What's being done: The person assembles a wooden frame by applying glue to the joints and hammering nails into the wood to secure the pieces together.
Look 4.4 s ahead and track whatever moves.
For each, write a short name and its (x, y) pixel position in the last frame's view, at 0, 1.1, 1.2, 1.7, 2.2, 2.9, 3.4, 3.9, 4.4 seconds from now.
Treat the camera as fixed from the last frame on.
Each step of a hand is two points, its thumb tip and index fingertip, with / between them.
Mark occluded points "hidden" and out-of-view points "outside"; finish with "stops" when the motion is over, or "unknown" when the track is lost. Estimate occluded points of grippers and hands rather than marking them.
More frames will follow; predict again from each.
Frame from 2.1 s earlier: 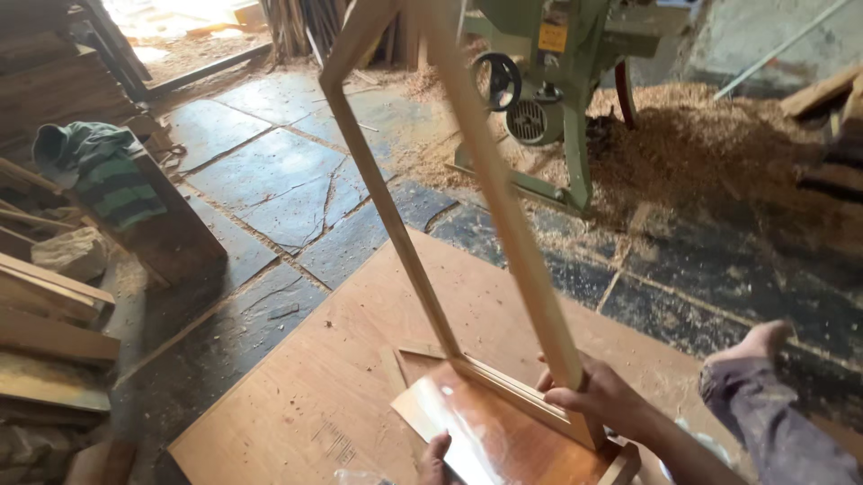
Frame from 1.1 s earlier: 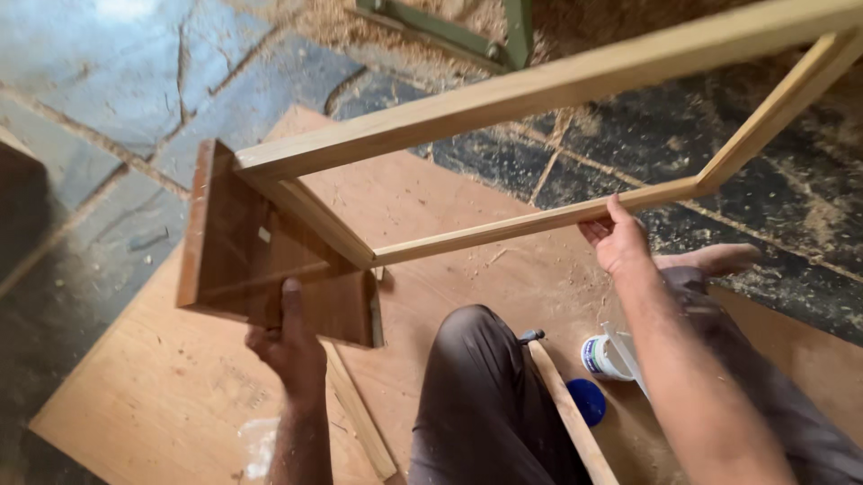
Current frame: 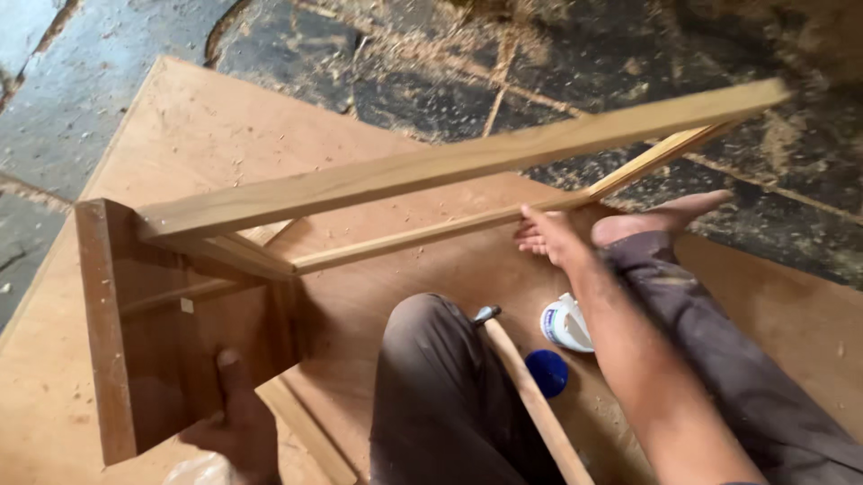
wooden frame with base panel: (391, 172) (384, 203) (403, 187) stops
short wooden strip: (267, 233) (267, 233) (267, 233) (258, 352) outside (573, 468) (566, 436) (558, 430) outside
left hand: (232, 357)/(216, 352) (199, 367)/(201, 368) (205, 311)/(200, 314) (245, 298)/(225, 293) outside outside/(555, 478) (498, 465)/(474, 402) (495, 449)/(486, 415) outside/(517, 482)
right hand: (527, 210)/(523, 224) (585, 359)/(594, 371) (593, 381)/(599, 389) (555, 460)/(557, 400) (575, 437)/(575, 400) (637, 411)/(603, 438) (630, 464)/(631, 413) (638, 455)/(612, 402) outside/(552, 445)

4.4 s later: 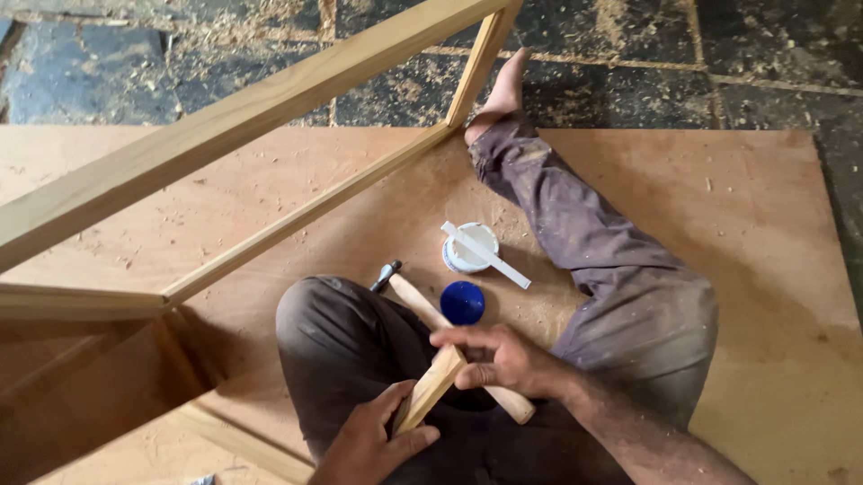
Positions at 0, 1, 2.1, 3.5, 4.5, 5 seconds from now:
wooden frame with base panel: (222, 124) (222, 124) (222, 124) (222, 124) (259, 87) (265, 81)
short wooden strip: (429, 389) (345, 380) (326, 384) (267, 387) stops
white plastic glue spreader: (485, 255) (503, 251) (317, 255) (306, 260) (111, 233) (70, 188)
left hand: (434, 433)/(417, 386) (364, 393)/(343, 365) (319, 387)/(292, 388) outside (107, 363)/outside (93, 367)/outside
right hand: (462, 381)/(439, 344) (502, 257)/(503, 256) (342, 290)/(316, 281) (325, 273)/(304, 266) (114, 252)/(85, 238) (77, 224)/(55, 199)

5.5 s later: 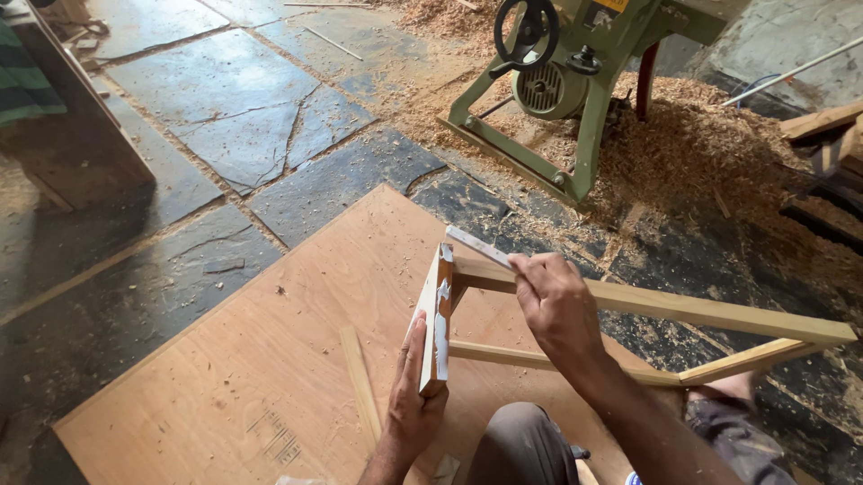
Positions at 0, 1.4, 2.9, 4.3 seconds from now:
wooden frame with base panel: (620, 298) (611, 301) (616, 309) (617, 321)
short wooden strip: (446, 469) (446, 469) (446, 469) outside
white plastic glue spreader: (492, 253) (489, 278) (483, 289) outside
left hand: (429, 379)/(416, 322) (426, 381)/(414, 324) (430, 375)/(405, 332) outside
right hand: (514, 280)/(511, 261) (512, 300)/(504, 283) (502, 314)/(499, 294) outside

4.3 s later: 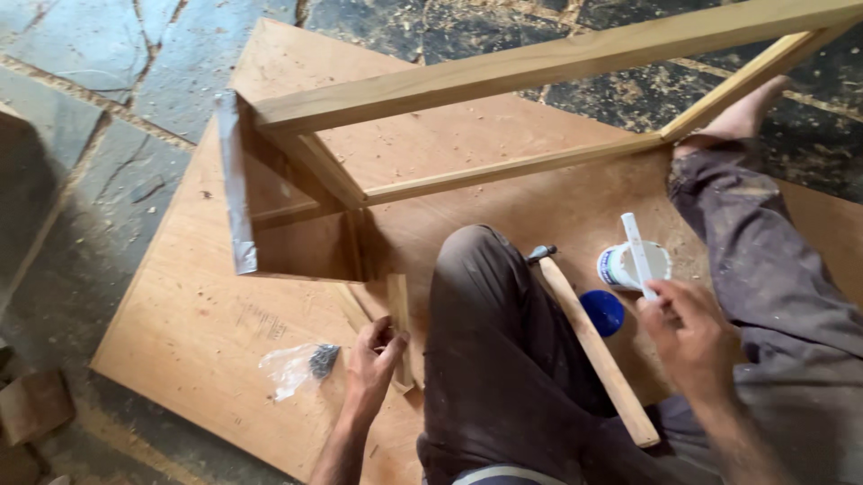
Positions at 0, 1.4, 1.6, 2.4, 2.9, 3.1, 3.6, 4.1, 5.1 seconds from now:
short wooden strip: (399, 327) (485, 326) (488, 322) (492, 321) (488, 326) (492, 325) (473, 347) (475, 350) (483, 296)
white plastic glue spreader: (642, 267) (615, 277) stops
left hand: (401, 339)/(393, 323) (416, 336)/(424, 310) (418, 342)/(427, 314) (425, 358)/(426, 303) (417, 344)/(417, 302) (420, 342)/(425, 307) (428, 326)/(417, 303) (423, 314)/(419, 287) (463, 368)/(446, 328)
right hand: (642, 304)/(647, 288) (554, 311)/(547, 294) (566, 310)/(553, 294) (566, 329)/(565, 290) (552, 329)/(549, 305) (552, 333)/(550, 305) (529, 357)/(503, 371) (518, 363)/(499, 379) (498, 291)/(483, 260)

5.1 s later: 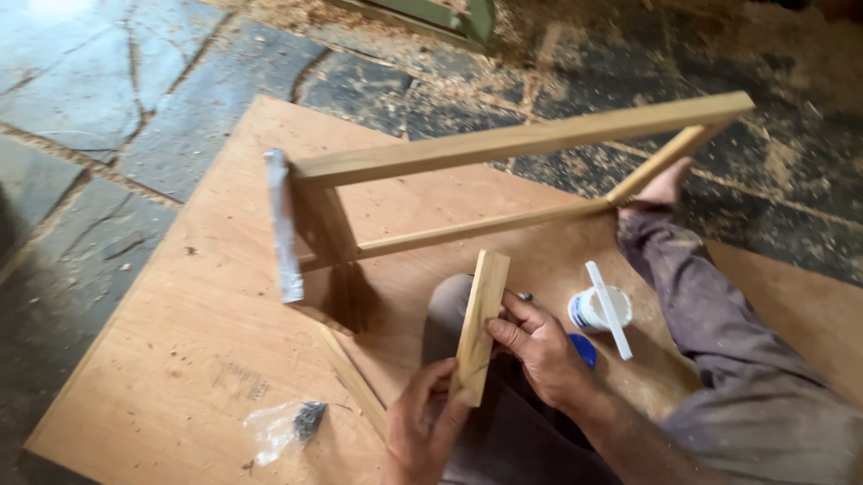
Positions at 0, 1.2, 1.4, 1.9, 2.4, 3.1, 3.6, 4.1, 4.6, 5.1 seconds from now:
wooden frame with base panel: (485, 144) (485, 144) (485, 144) (485, 144) (505, 134) (462, 106) (377, 72) (298, 103) (315, 106) (315, 106)
short wooden strip: (481, 327) (325, 203) (326, 202) (330, 201) (329, 210) (311, 240) (351, 236) (363, 211) (370, 202) (370, 202)
wooden-handled hammer: (525, 298) (525, 298) (525, 298) (525, 298) (525, 298) (525, 298) (525, 298) (525, 298) (560, 357) (561, 357)
left hand: (468, 395)/(449, 361) (313, 284)/(296, 262) (312, 283)/(296, 264) (316, 284)/(300, 267) (248, 179)/(277, 158) (256, 163)/(300, 173) (246, 200)/(286, 194) (254, 222)/(295, 215) (329, 392)/(330, 388) (343, 398)/(340, 391)
right hand: (495, 322)/(478, 296) (333, 182)/(319, 167) (331, 180)/(319, 166) (332, 174)/(325, 172) (525, 148)/(515, 160) (504, 100)/(488, 111) (425, 53)/(410, 69) (501, 244)/(499, 234) (584, 388)/(587, 352) (565, 378)/(567, 375)

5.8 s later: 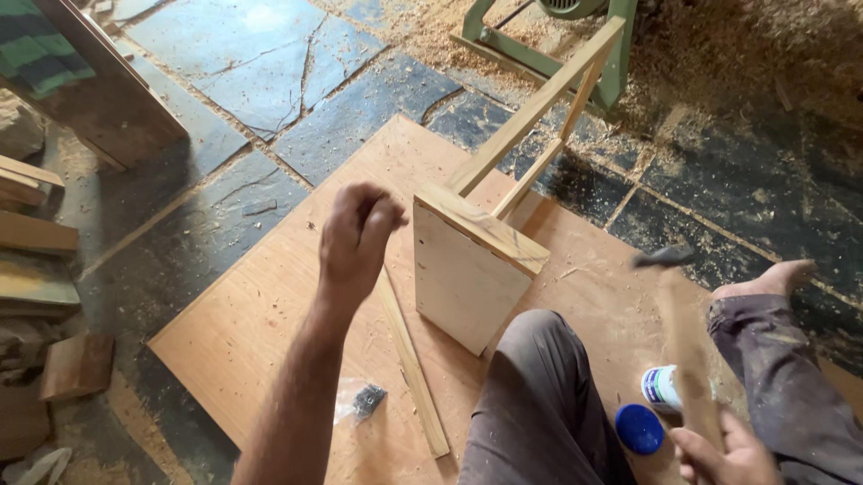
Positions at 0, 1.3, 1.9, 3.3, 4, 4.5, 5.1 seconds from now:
wooden frame with base panel: (512, 132) (512, 132) (512, 132) (512, 132) (497, 127) stops
wooden-handled hammer: (688, 357) (673, 291) (544, 198) (533, 226) (573, 198) stops
small metal nail: (403, 220) (438, 197) stops
left hand: (386, 203)/(387, 195) (435, 196)/(432, 194) (436, 198)/(433, 192) (437, 200)/(432, 195) (426, 207)/(423, 181) (423, 206)/(420, 187) (421, 208)/(420, 190)
right hand: (678, 433)/(684, 413) (714, 405)/(715, 344) (623, 300)/(605, 220) (602, 313)/(604, 251) (555, 278)/(566, 265) stops

